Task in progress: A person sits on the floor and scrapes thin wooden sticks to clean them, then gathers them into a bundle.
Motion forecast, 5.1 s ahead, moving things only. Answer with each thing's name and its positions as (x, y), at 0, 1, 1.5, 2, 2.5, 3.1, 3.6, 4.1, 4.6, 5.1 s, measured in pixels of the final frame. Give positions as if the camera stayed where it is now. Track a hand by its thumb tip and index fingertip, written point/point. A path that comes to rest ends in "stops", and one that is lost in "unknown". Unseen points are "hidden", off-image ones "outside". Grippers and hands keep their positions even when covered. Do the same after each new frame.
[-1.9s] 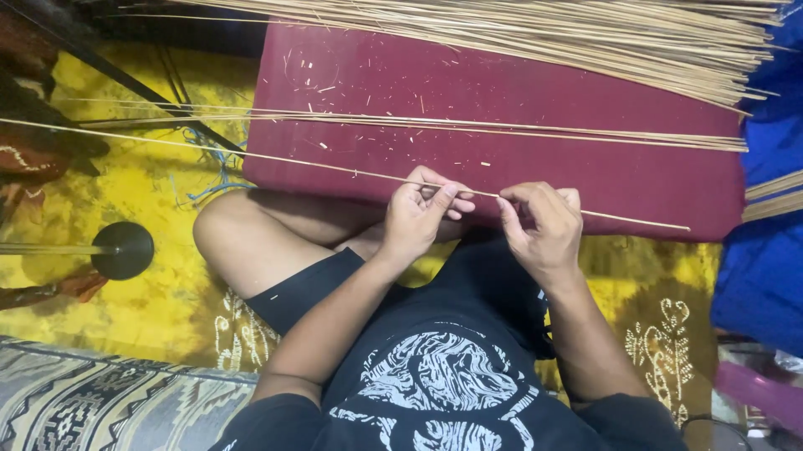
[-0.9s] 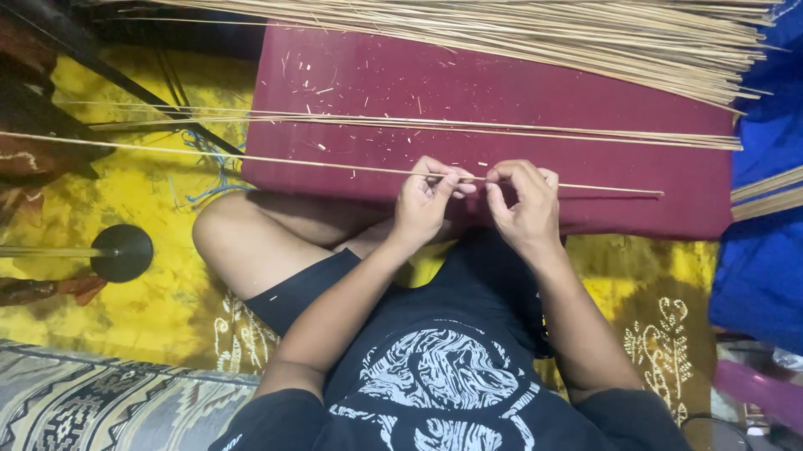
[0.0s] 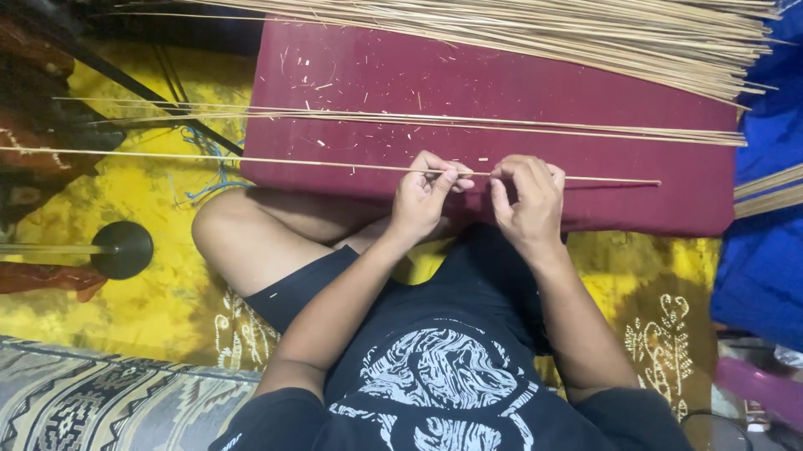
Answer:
thin wooden stick: (349, 165) (363, 153) (363, 154) (365, 149) (369, 147) (364, 145) (367, 149) (366, 147) (365, 147) (372, 151)
right hand: (490, 177)/(492, 177) (504, 177)/(501, 174) (501, 178)/(500, 175) (499, 183)/(495, 180) (472, 179)/(472, 179) stops

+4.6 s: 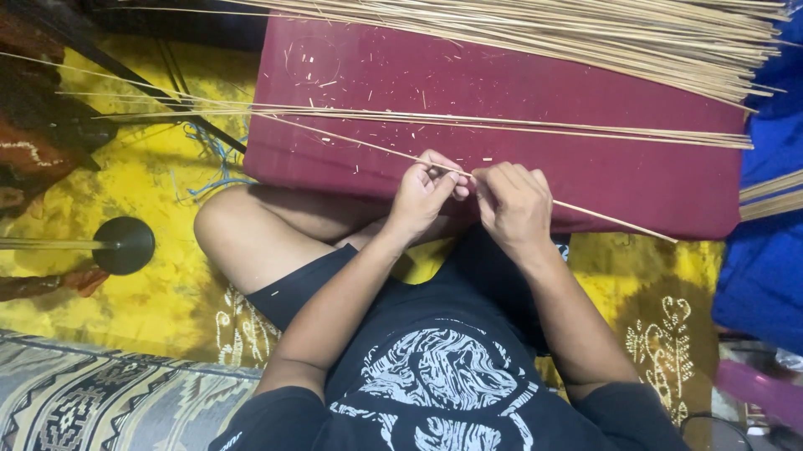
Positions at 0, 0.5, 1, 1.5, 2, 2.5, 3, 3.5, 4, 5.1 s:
thin wooden stick: (368, 147) (375, 150) (380, 151) (358, 131) (368, 154) (372, 156) (356, 151) (365, 166) (372, 179) (367, 183)
left hand: (455, 174)/(457, 167) (454, 174)/(456, 169) (449, 171)/(449, 170) (425, 174)/(425, 187) (443, 167)/(438, 164) (444, 167)/(443, 159) (444, 166)/(440, 164) (431, 176)/(427, 174) (463, 194)/(462, 189) (477, 204)/(474, 198)
right hand: (475, 180)/(475, 180) (473, 176)/(471, 178) (471, 176)/(466, 176) (478, 173)/(474, 170) (470, 167)/(469, 167) (471, 166)/(467, 168) (468, 165)/(468, 161) (531, 179)/(533, 177) (522, 195)/(522, 196) (507, 200)/(510, 197)

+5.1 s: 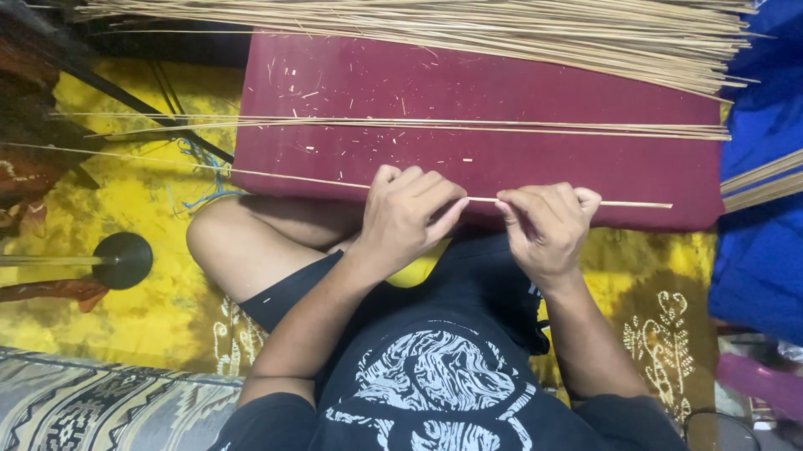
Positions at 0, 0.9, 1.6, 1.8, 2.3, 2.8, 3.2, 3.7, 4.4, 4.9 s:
thin wooden stick: (355, 185) (367, 190) (368, 202) (369, 198) (365, 200) (365, 198) (365, 193) (365, 187) (365, 174) (367, 177)
left hand: (466, 203)/(463, 198) (453, 202)/(459, 192) (448, 193)/(444, 198) (448, 190)/(447, 189) (442, 194)/(438, 197) (447, 188)/(439, 193) (452, 191)/(456, 184) (417, 159)/(426, 156) (415, 184)/(416, 183) (407, 177)/(411, 165)
right hand: (495, 198)/(499, 195) (501, 192)/(502, 192) (491, 192)/(494, 197) (494, 191)/(497, 194) (492, 191)/(494, 193) (493, 189)/(495, 192) (496, 186)/(498, 188) (503, 183)/(502, 183) stops

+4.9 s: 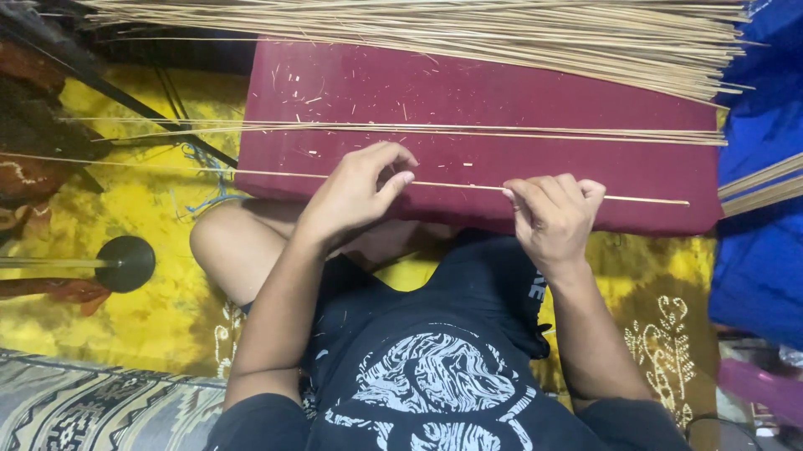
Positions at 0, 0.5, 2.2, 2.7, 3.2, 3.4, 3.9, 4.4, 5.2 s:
thin wooden stick: (368, 179) (368, 181) (364, 159) (365, 159) (360, 146) (359, 145) (352, 146) (345, 141) (338, 147)
left hand: (407, 179)/(412, 168) (405, 186)/(406, 183) outside/(14, 161) (287, 145)/(295, 122) (274, 148)/(272, 134) (281, 142)/(271, 134) (287, 136)/(290, 118) (242, 125)/(252, 127) (284, 141)/(289, 124)
right hand: (509, 184)/(508, 187) (511, 184)/(509, 185) (533, 182)/(535, 182) (530, 178)/(531, 179) (535, 175)/(534, 179) (536, 176)/(534, 179) (534, 177)/(533, 182) (536, 179)/(534, 185) (535, 184)/(532, 190)

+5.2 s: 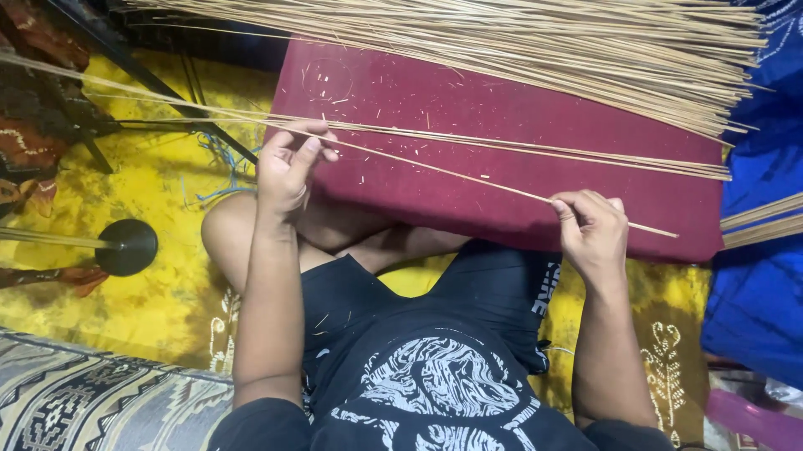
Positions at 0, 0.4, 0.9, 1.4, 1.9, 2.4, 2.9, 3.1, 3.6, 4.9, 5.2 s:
thin wooden stick: (365, 149) (361, 140) (361, 159) (365, 152) (367, 148) (371, 143) (378, 170) (380, 176) (386, 174) (382, 179) (383, 182)
left hand: (314, 139)/(320, 123) (298, 122)/(305, 126) (230, 129)/(218, 117) (298, 137)/(306, 119) (286, 128)/(299, 133) (154, 153)/(139, 130) (456, 183)/(460, 168) (476, 195)/(478, 182) (477, 196)/(480, 191) (467, 195)/(472, 190) (470, 198)/(470, 194)
right hand: (553, 200)/(549, 205) (552, 204)/(545, 211) (549, 203)/(546, 205) (553, 201)/(550, 200) (553, 198)/(552, 198) (556, 197)/(557, 197) (523, 193)/(523, 194) (517, 194)/(514, 193) (514, 192)/(516, 191) (511, 188)/(511, 193) (509, 191)/(508, 193)

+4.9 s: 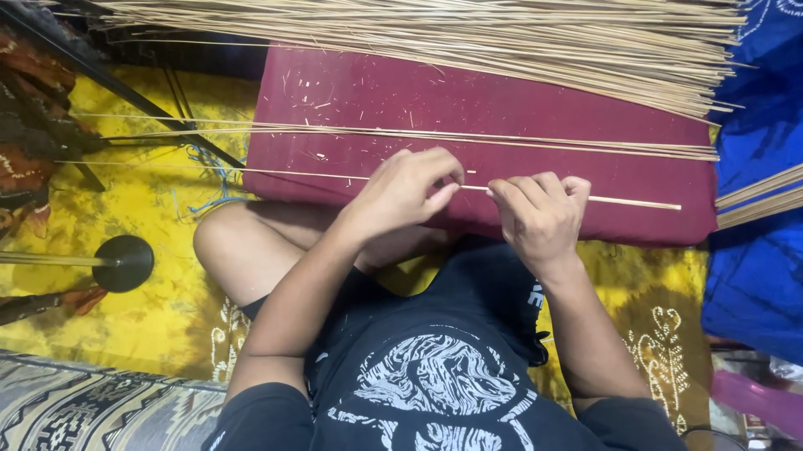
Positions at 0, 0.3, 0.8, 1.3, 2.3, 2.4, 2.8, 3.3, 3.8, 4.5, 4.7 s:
thin wooden stick: (364, 178) (364, 181) (363, 191) (362, 196) (364, 189) (359, 191) (359, 189) (389, 175) (435, 179) (440, 184) (447, 185)
left hand: (449, 190)/(454, 184) (453, 193)/(453, 189) (455, 190)/(450, 189) (458, 191)/(453, 188) (461, 187)/(458, 188) (463, 184)/(460, 185) (422, 153)/(444, 120) (446, 182)/(446, 179) (473, 182)/(473, 181) stops
right hand: (492, 180)/(493, 185) (491, 183)/(490, 186) (489, 185)/(488, 189) (487, 183)/(488, 188) (486, 183)/(487, 187) (484, 184)/(484, 189) (489, 186)/(492, 188) (517, 187)/(514, 182) (503, 187)/(501, 178) stops

